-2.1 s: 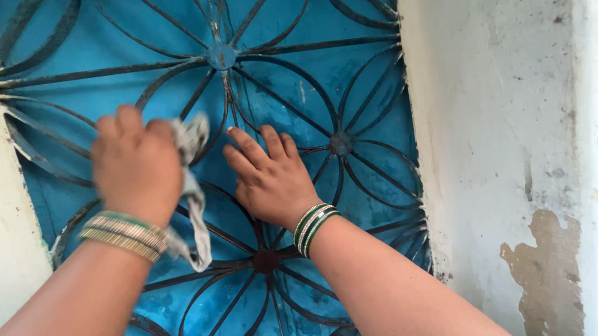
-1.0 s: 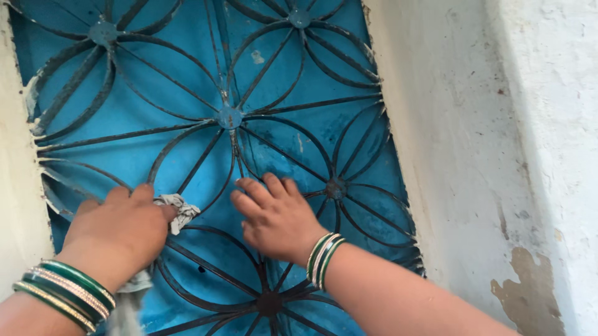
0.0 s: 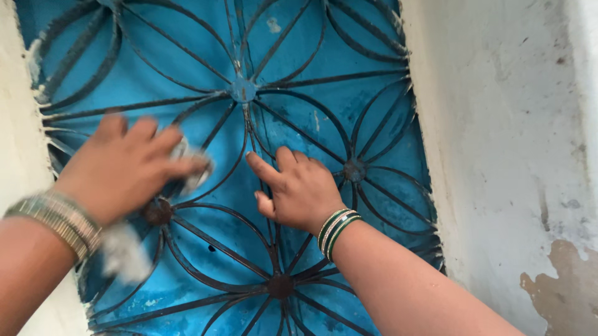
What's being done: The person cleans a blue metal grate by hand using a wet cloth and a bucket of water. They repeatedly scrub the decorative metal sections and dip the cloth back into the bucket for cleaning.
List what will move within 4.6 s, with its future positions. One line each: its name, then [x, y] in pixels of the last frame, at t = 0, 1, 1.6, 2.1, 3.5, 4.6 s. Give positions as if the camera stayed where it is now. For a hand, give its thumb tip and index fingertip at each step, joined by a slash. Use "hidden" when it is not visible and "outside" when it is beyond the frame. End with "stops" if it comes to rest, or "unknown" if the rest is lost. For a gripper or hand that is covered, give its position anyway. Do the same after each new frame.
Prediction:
grey cleaning cloth: [154, 205] [199, 221] [183, 227] [237, 181] [204, 244] [249, 194]
left hand: [155, 183]/[198, 168] [187, 171]/[189, 158] [185, 189]/[174, 170] [205, 160]/[200, 149] [198, 185]/[177, 153] [234, 148]/[217, 113]
right hand: [261, 197]/[251, 155] [258, 196]/[247, 156] [258, 193]/[248, 154] [260, 186]/[247, 154] [255, 209]/[241, 151] [269, 197]/[254, 147]

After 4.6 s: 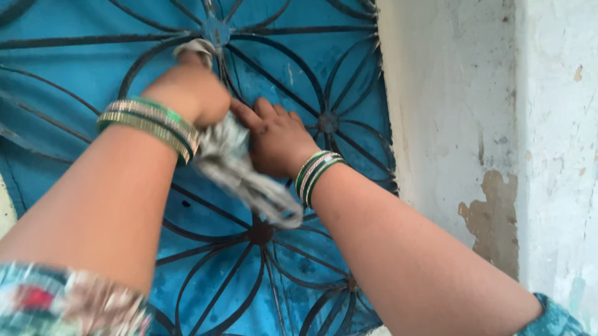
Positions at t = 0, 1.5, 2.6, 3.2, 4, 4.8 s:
grey cleaning cloth: [227, 149] [92, 133] [103, 125] [41, 136] [24, 161] [88, 238]
left hand: [211, 100]/[189, 63] [89, 130]/[82, 102] [82, 125]/[77, 107] [6, 85]/[6, 61] [32, 114]/[20, 84] [55, 178]/[77, 140]
right hand: [250, 151]/[234, 98] [177, 147]/[151, 94] [173, 146]/[152, 106] [176, 144]/[156, 106] [176, 146]/[158, 103] [178, 149]/[161, 108]

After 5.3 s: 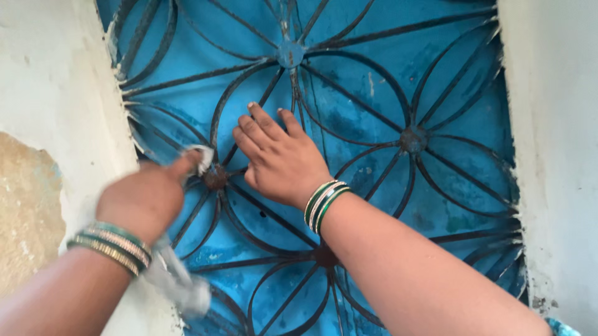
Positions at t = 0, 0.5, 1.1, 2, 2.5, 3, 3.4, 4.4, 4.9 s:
grey cleaning cloth: [170, 252] [155, 251] [147, 221] [171, 246] [141, 178] [120, 258] [171, 251] [172, 267] [187, 284]
left hand: [177, 173]/[183, 166] [159, 180]/[173, 159] [142, 163]/[154, 118] [163, 201]/[174, 164] [131, 158]/[130, 140] [126, 142]/[105, 165] [169, 213]/[175, 170] [142, 260]/[166, 194] [143, 255]/[138, 220]
right hand: [252, 167]/[238, 128] [252, 166]/[239, 129] [252, 164]/[238, 128] [251, 164]/[237, 127] [253, 166]/[239, 129] [250, 165]/[237, 128] [252, 165]/[237, 129] [207, 197]/[205, 196] [248, 166]/[249, 164]

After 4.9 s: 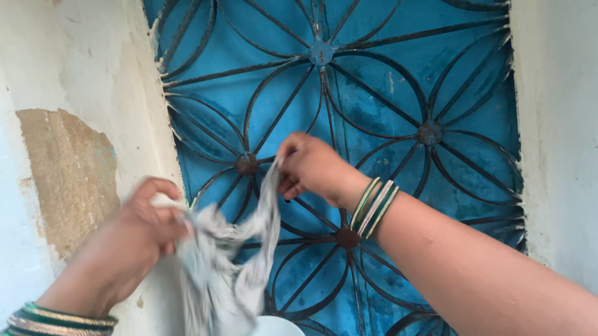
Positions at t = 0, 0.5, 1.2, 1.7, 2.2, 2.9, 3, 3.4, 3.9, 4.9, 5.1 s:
grey cleaning cloth: [227, 257] [254, 213] [236, 165] [244, 163] [244, 171] [252, 159] [262, 172] [256, 186] [264, 193] [299, 173] [307, 176]
left hand: [187, 231]/[180, 200] [256, 163]/[267, 115] [254, 108]/[279, 88] [259, 109]/[272, 102] [259, 112]/[259, 113] [271, 95]/[269, 94] [267, 111]/[267, 111] [260, 125]/[261, 127] [253, 147]/[264, 138] [302, 107]/[296, 107] [291, 126]/[298, 117]
right hand: [282, 154]/[282, 152] [280, 163]/[291, 147] [283, 165]/[293, 144] [281, 165]/[291, 144] [283, 163]/[293, 145] [282, 164]/[293, 146] [283, 165]/[293, 149] [287, 163]/[295, 146] [296, 165]/[298, 146] [326, 164]/[347, 98] [330, 158]/[348, 100]

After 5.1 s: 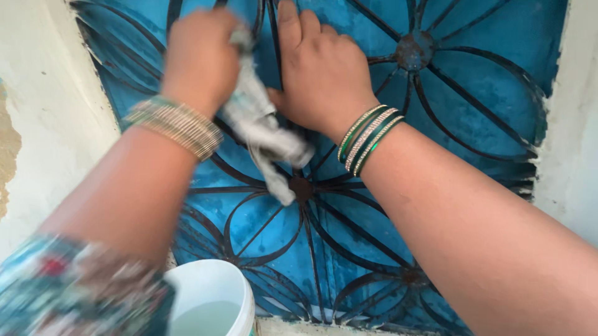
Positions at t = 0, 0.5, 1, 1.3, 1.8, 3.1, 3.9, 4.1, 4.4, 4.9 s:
grey cleaning cloth: [254, 114] [234, 192] [214, 126] [235, 215] [254, 233] [180, 230] [204, 230] [186, 203] [193, 218] [184, 326]
left hand: [227, 44]/[236, 30] [218, 152]/[231, 117] [220, 148]/[233, 121] [231, 155]/[243, 135] [255, 197]/[269, 160] [186, 172]/[215, 144] [193, 200]/[183, 147] [157, 171]/[140, 125] [163, 176]/[157, 142] [177, 252]/[177, 251]
right hand: [278, 90]/outside [275, 72]/[290, 1] [275, 77]/[293, 16] [274, 76]/[291, 59] [275, 87]/[288, 40] [282, 136]/[267, 110] [271, 179]/[254, 149] [239, 226]/[240, 176] [213, 233]/[205, 213] [217, 325]/[202, 303]

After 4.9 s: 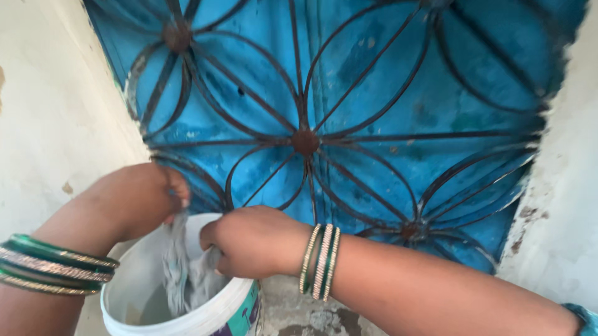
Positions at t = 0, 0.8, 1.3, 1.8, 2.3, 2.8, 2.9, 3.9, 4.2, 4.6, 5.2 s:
grey cleaning cloth: [190, 271] [165, 297] [169, 286] [182, 305] [156, 177] [174, 203] [169, 203] [169, 241] [166, 241] [206, 171] outside
left hand: [179, 201]/[179, 201] [174, 275]/[187, 277] [161, 249]/[183, 243] [182, 304]/[185, 309] [77, 99]/[93, 103] [165, 197]/[194, 204] [155, 193]/[202, 207] [156, 238]/[169, 224] [148, 242]/[166, 229] [192, 152]/[219, 136] outside
right hand: [222, 269]/[206, 250] [227, 305]/[220, 304] [225, 298]/[220, 299] [206, 270]/[197, 273] [176, 193]/[168, 218] [180, 149]/[166, 159] [176, 144]/[159, 162] [168, 185]/[172, 207] [165, 184]/[172, 217] [180, 116]/[208, 136] [390, 16]/outside

